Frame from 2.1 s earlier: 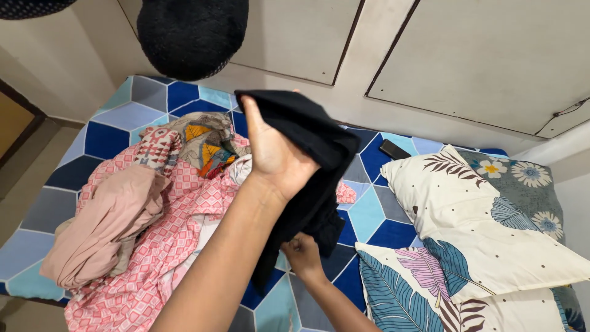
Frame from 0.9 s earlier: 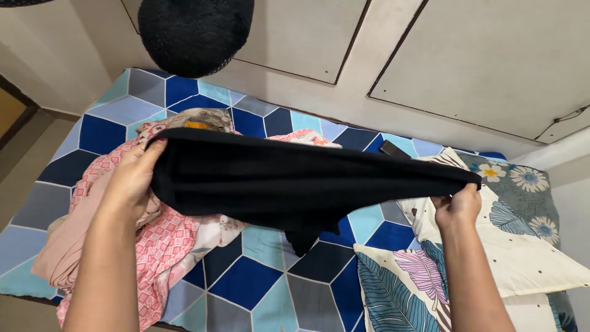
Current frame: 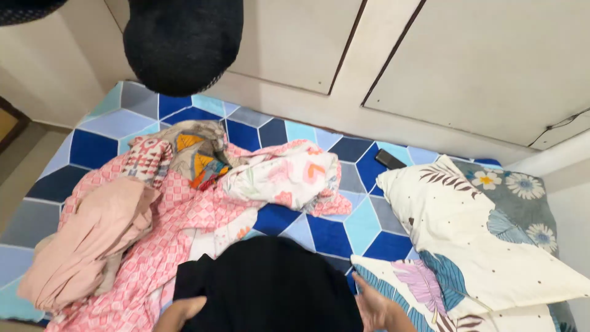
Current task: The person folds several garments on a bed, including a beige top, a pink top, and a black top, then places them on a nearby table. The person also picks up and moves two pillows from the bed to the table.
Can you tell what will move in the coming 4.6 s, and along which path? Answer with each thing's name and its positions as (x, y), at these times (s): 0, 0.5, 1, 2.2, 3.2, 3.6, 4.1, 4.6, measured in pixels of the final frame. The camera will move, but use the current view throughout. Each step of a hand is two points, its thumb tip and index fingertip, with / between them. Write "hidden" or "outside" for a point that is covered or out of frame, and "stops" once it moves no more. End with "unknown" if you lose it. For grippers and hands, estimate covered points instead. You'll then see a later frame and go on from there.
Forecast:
black top: (269, 288) (287, 193) (279, 207) (274, 170) (262, 181) (256, 240) (186, 265) (48, 262)
left hand: (218, 281)/(221, 292) (215, 218)/(219, 218) (120, 150)/(134, 149) (287, 201)/(280, 181) (208, 158)/(215, 152) (192, 199)/(210, 199) (183, 247)/(182, 233) outside
right hand: (348, 266)/(344, 286) (363, 208)/(362, 197) (414, 169)/(409, 164) (278, 206)/(274, 176) (329, 213)/(338, 206) (310, 226)/(311, 222) (173, 215)/(168, 205) (91, 267)/(94, 252)

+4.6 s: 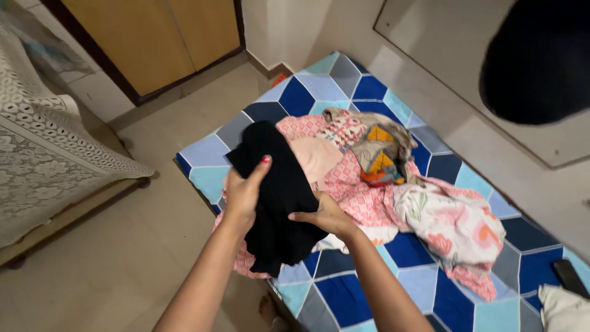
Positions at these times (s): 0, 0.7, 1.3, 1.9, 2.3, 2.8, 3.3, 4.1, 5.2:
black top: (278, 198) (300, 149) (307, 135) (311, 143) (312, 148) (307, 145) (325, 161) (274, 169) outside
stack of pink, beige and patterned garments: (315, 157) (315, 157) (270, 160) (279, 112) (270, 131) (266, 127) (286, 141) (209, 141) outside
left hand: (269, 160)/(266, 147) (246, 199)/(251, 200) (282, 138)/(267, 127) (280, 141)/(273, 152) (283, 154)/(263, 155) (276, 149)/(259, 156) (295, 162)/(273, 167) (214, 168)/(222, 166) outside
right hand: (294, 219)/(292, 204) (278, 182)/(273, 151) (314, 159)/(324, 174) (321, 160)/(307, 169) (323, 161)/(314, 171) (319, 158)/(312, 170) (324, 180)/(311, 188) (284, 179)/(276, 188) outside/(3, 219)

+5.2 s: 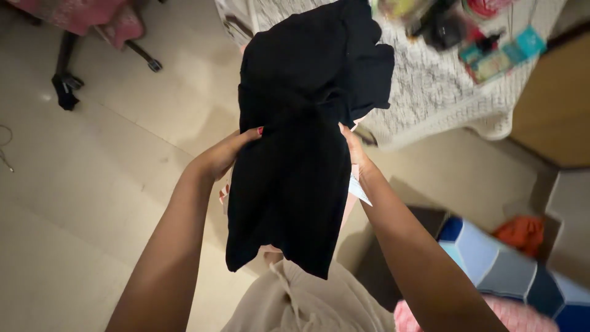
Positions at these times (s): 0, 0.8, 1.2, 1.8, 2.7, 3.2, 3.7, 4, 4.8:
black top: (302, 129) (209, 7) outside outside outside outside outside outside outside
stack of pink, beige and patterned garments: (350, 198) (314, 38) outside outside outside outside outside outside outside
left hand: (261, 128)/(263, 127) outside outside outside outside outside outside outside outside
right hand: (340, 123)/(322, 128) outside outside outside outside outside outside (290, 36)/(313, 11) outside

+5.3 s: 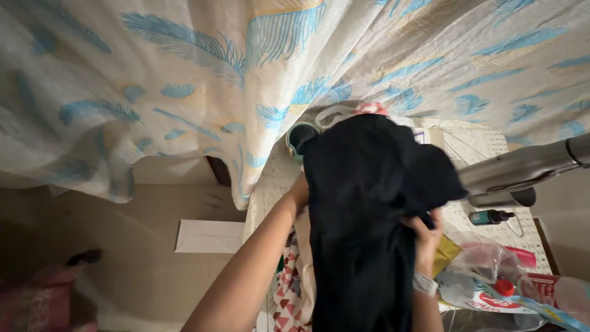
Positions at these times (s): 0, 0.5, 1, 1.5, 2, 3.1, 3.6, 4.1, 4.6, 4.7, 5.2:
black top: (367, 207) (369, 220) (387, 229) (366, 237) (364, 237) (422, 254) (422, 254) (422, 254) (422, 254) (422, 254) hidden
stack of pink, beige and patterned garments: (297, 281) (302, 296) outside outside outside outside outside outside outside outside hidden
gold packet: (445, 252) (445, 252) (445, 252) (448, 272) (455, 230) (490, 270) (490, 270) (490, 270) (490, 270) (490, 270) hidden
left hand: (329, 177)/(333, 170) (350, 181)/(349, 152) (403, 266)/(430, 221) (396, 288)/(396, 253) (396, 291)/(391, 257) (442, 259)/(476, 230) (451, 270)/(483, 241) outside/(525, 331) outside outside outside
right hand: (410, 218)/(421, 199) (393, 207)/(399, 194) (418, 292)/(433, 285) (409, 294)/(432, 285) (433, 264)/(429, 247) (479, 278)/(521, 237) (476, 288)/(520, 248) outside outside outside outside

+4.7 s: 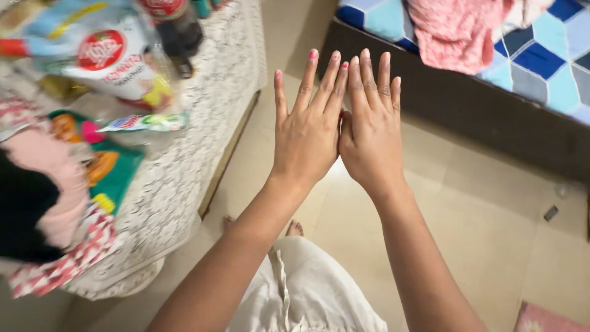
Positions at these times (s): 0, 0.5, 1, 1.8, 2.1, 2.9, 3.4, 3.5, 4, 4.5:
left hand: (339, 109)/(346, 59) (390, 130)/(405, 95) (459, 149)/(481, 119) outside outside outside outside outside outside outside
right hand: (351, 112)/(355, 55) (399, 135)/(413, 93) (464, 153)/(488, 121) outside outside outside outside outside outside outside

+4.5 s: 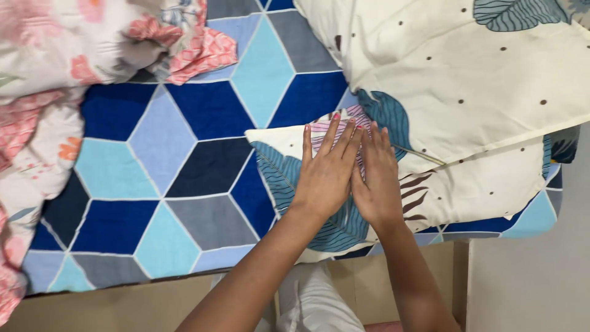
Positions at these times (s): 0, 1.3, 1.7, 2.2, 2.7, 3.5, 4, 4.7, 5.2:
cream leaf-print pillow: (452, 69) (360, 50) (237, 106) (230, 105) (205, 121) (218, 155) (219, 161) (226, 157) (224, 155)
left hand: (348, 162)/(359, 125) (352, 157)/(300, 83) (224, 197)/(225, 180) (137, 186)/(160, 170) (84, 189)/(106, 175) (134, 209)/(96, 216) (144, 199)/(144, 199) (143, 227)/(137, 222) (162, 218)/(155, 221)
right hand: (354, 161)/(366, 127) (319, 127)/(361, 94) (224, 211)/(197, 177) (291, 101)/(292, 114) (243, 137)/(244, 134) (234, 143)/(243, 129) (252, 104)/(262, 99) (263, 95)/(269, 94) (261, 93)/(268, 92)

